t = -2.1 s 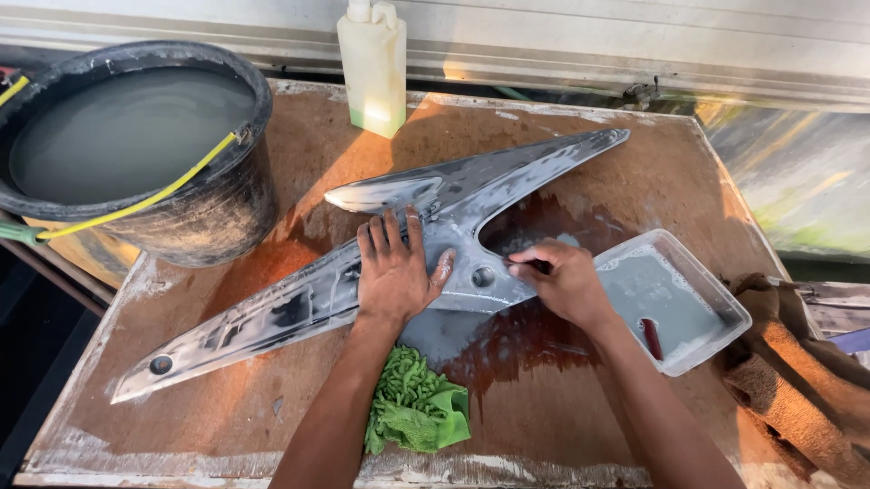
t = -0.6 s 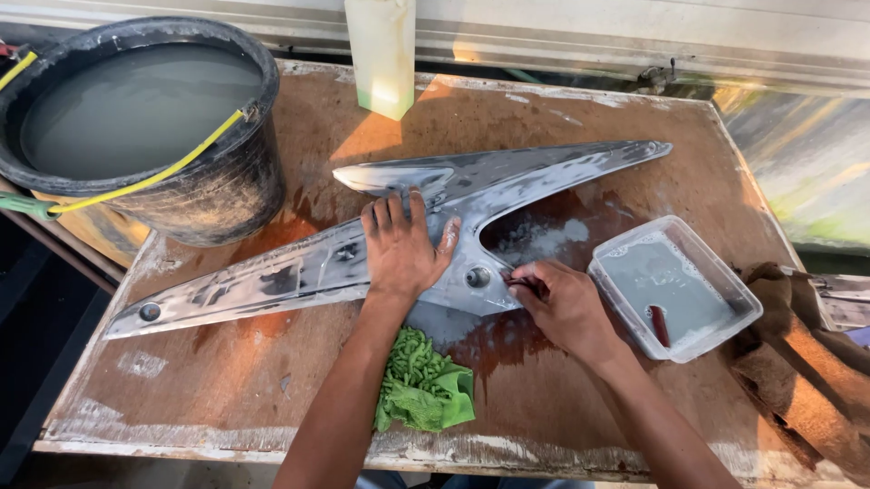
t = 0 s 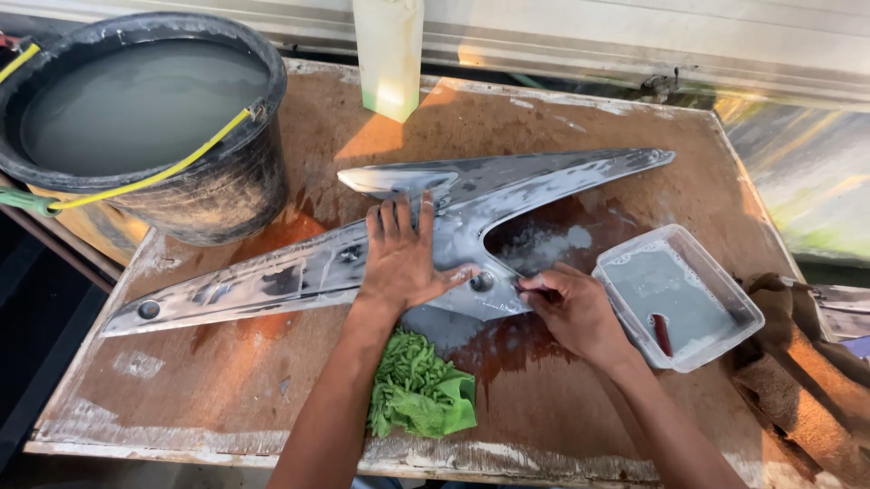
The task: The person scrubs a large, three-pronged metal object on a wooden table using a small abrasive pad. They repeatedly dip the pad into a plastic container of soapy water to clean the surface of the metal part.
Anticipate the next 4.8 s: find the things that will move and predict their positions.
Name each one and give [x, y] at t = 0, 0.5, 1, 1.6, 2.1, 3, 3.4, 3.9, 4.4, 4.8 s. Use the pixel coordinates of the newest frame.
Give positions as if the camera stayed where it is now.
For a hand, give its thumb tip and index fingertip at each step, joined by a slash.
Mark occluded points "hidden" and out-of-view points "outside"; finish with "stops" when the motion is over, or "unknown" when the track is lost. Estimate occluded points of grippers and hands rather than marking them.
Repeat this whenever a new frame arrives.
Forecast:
thin dark red abrasive piece: [534, 289] [523, 277] [528, 281] [510, 271] [520, 276] [532, 284] [498, 259] [500, 257] [510, 259] [543, 287]
left hand: [474, 272]/[425, 197] [477, 291]/[430, 197] [476, 290]/[431, 197] [474, 293]/[432, 199] [477, 292]/[435, 201] [478, 291]/[437, 202] [477, 293]/[436, 201] [478, 291]/[437, 202] [479, 286]/[437, 202] [476, 272]/[439, 199]
right hand: [525, 299]/[522, 284] [515, 281]/[513, 270] [516, 284]/[514, 276] [495, 273]/[492, 264] [510, 277]/[503, 271] [522, 288]/[519, 281] [487, 263]/[484, 257] [491, 260]/[486, 253] [505, 258]/[499, 253] [538, 287]/[531, 278]

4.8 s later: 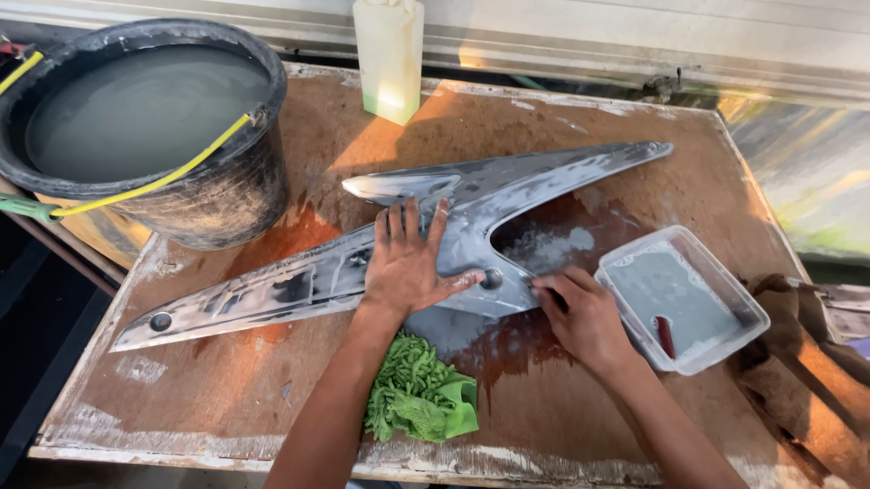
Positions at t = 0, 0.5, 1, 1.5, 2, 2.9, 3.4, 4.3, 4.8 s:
thin dark red abrasive piece: [545, 289] [552, 290] [545, 279] [535, 285] [526, 284] [543, 290] [537, 293] [513, 269] [519, 264]
left hand: [478, 275]/[440, 201] [471, 256]/[444, 202] [470, 253]/[440, 202] [477, 275]/[449, 197] [471, 279]/[454, 200] [475, 276]/[464, 202] [476, 278]/[461, 205] stops
right hand: [541, 290]/[533, 281] [543, 294]/[539, 287] [533, 282]/[532, 275] [525, 288]/[522, 279] [514, 286]/[513, 277] [534, 292]/[529, 281] [527, 291]/[523, 283] [500, 271]/[498, 265] [510, 266]/[508, 261]

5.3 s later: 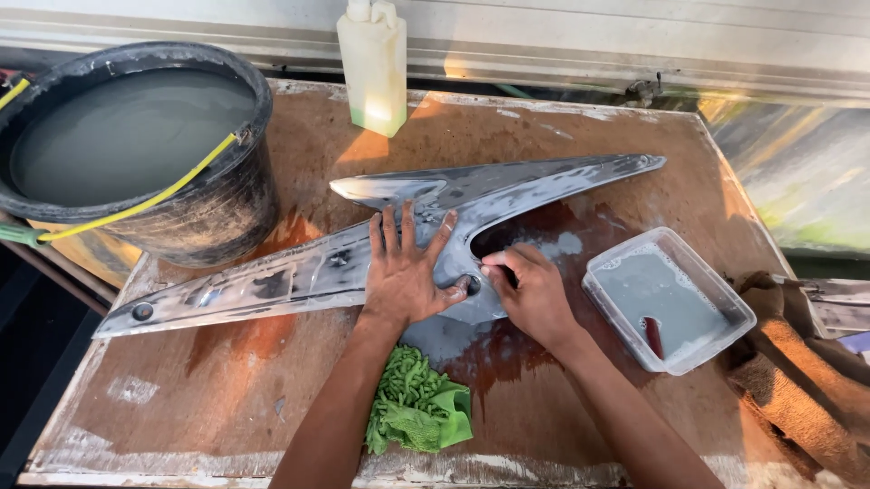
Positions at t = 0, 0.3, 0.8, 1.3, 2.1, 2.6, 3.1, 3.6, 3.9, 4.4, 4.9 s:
clear plastic container: [669, 300] [669, 300] [669, 300] [667, 301] [604, 267] stops
thin dark red abrasive piece: [496, 268] [526, 295] [602, 265] [603, 277] hidden hidden hidden hidden hidden hidden [595, 316]
small gray sandpaper pad: hidden hidden hidden hidden hidden hidden [573, 238] [580, 228] [530, 252] [506, 294] [506, 285]
left hand: [469, 286]/[450, 214] [467, 285]/[450, 214] [467, 285]/[451, 215] [467, 285]/[451, 213] [466, 281]/[449, 210] [466, 280]/[449, 211] [467, 279]/[449, 211] [467, 278]/[450, 210] [466, 278]/[448, 209] [469, 286]/[432, 202] [469, 286]/[433, 204]
right hand: [488, 270]/[486, 260] [514, 300]/[511, 291] [586, 269]/[595, 258] [602, 284]/[600, 283] [563, 269]/[547, 254] [577, 270]/[567, 253] [568, 256]/[565, 252] [576, 252]/[566, 238] [539, 266]/[522, 250] [519, 317]/[504, 300] [525, 314]/[500, 287]

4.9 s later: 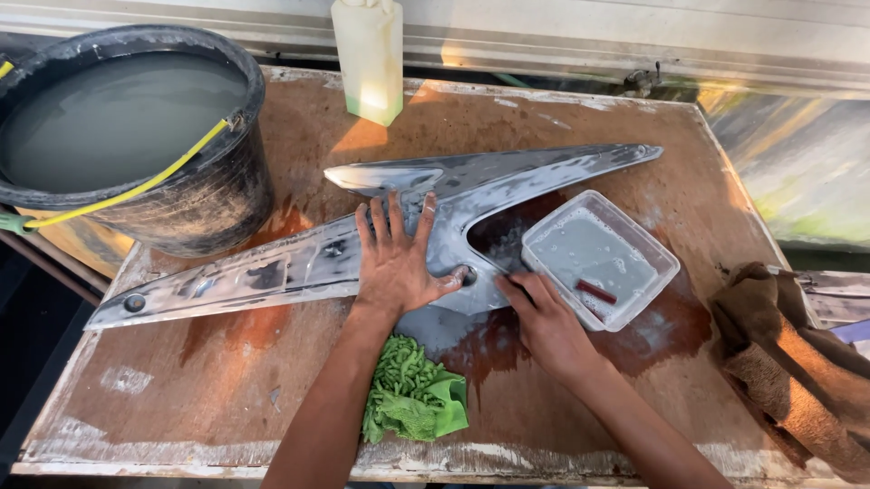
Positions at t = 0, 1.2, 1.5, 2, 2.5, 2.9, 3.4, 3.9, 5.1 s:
small gray sandpaper pad: [503, 278] [499, 275] [501, 279] [506, 281] [506, 285] [476, 262] [476, 260] [477, 264] [469, 253]
left hand: [466, 279]/[429, 197] [467, 276]/[430, 198] [467, 279]/[430, 198] [464, 259]/[435, 195] [432, 226]/[410, 188] stops
right hand: [522, 307]/[497, 280] [504, 300]/[488, 280] [519, 310]/[492, 285] [524, 303]/[495, 284] [527, 304]/[495, 291] [494, 277]/[465, 267] [493, 275]/[465, 267] [498, 279]/[470, 270] [486, 270]/[460, 262]

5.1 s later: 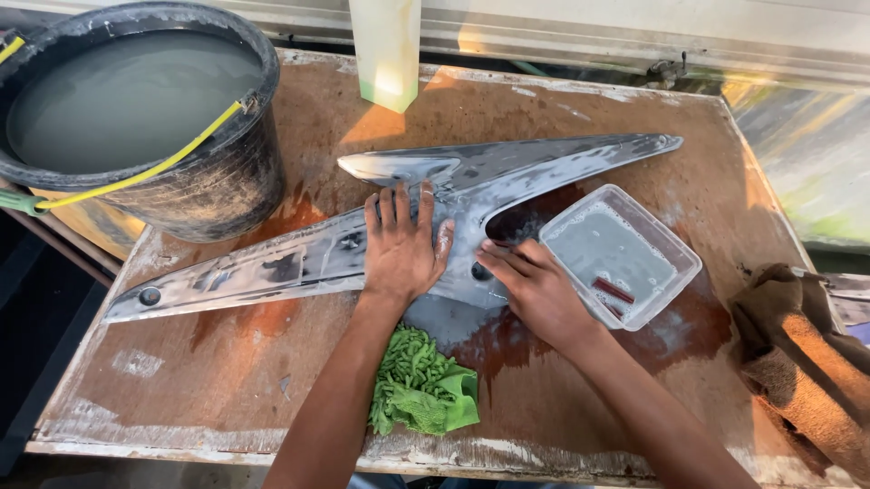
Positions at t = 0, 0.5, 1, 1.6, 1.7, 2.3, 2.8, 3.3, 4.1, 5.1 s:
small gray sandpaper pad: [485, 249] [483, 246] [483, 250] [482, 246] [494, 257] [498, 263] [494, 272] [506, 275] [499, 271] [495, 284]
left hand: [449, 223]/[424, 183] [448, 224]/[424, 185] [449, 224]/[425, 185] [449, 224]/[426, 185] [450, 223]/[425, 184] [450, 223]/[428, 185] [450, 224]/[428, 185] [460, 233]/[429, 185] [477, 269]/[425, 186] [473, 272]/[425, 185]
right hand: [502, 266]/[475, 256] [502, 263]/[473, 251] [501, 265]/[472, 255] [505, 266]/[472, 251] [519, 275]/[486, 262] [519, 277]/[489, 267] [510, 289]/[483, 279] [513, 294]/[496, 279] [502, 299]/[491, 276] [500, 310]/[484, 286]

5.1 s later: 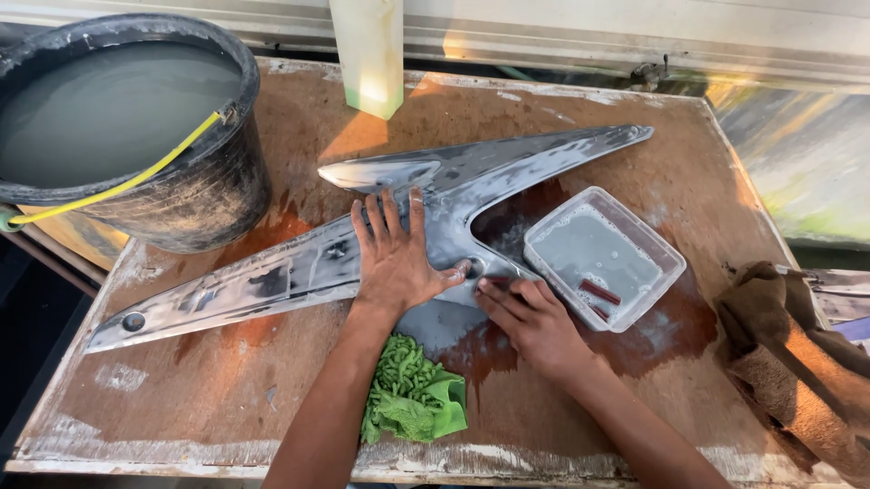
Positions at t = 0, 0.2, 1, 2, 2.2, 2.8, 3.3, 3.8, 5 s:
small gray sandpaper pad: [484, 288] [499, 265] [490, 282] [504, 277] [509, 277] [483, 271] [487, 269] [482, 265] [495, 276]
left hand: [462, 276]/[413, 190] [462, 276]/[412, 191] [462, 277]/[412, 193] [462, 270]/[408, 189] [461, 270]/[406, 190] [462, 266]/[407, 189] [461, 272]/[408, 193] [454, 257]/[409, 194] [446, 233]/[407, 189]
right hand: [489, 313]/[473, 290] [505, 288]/[486, 263] [494, 304]/[486, 280] [506, 305]/[498, 280] [523, 299]/[502, 277] [498, 292]/[474, 274] [505, 289]/[480, 273] [502, 281]/[474, 269] [511, 294]/[487, 282]

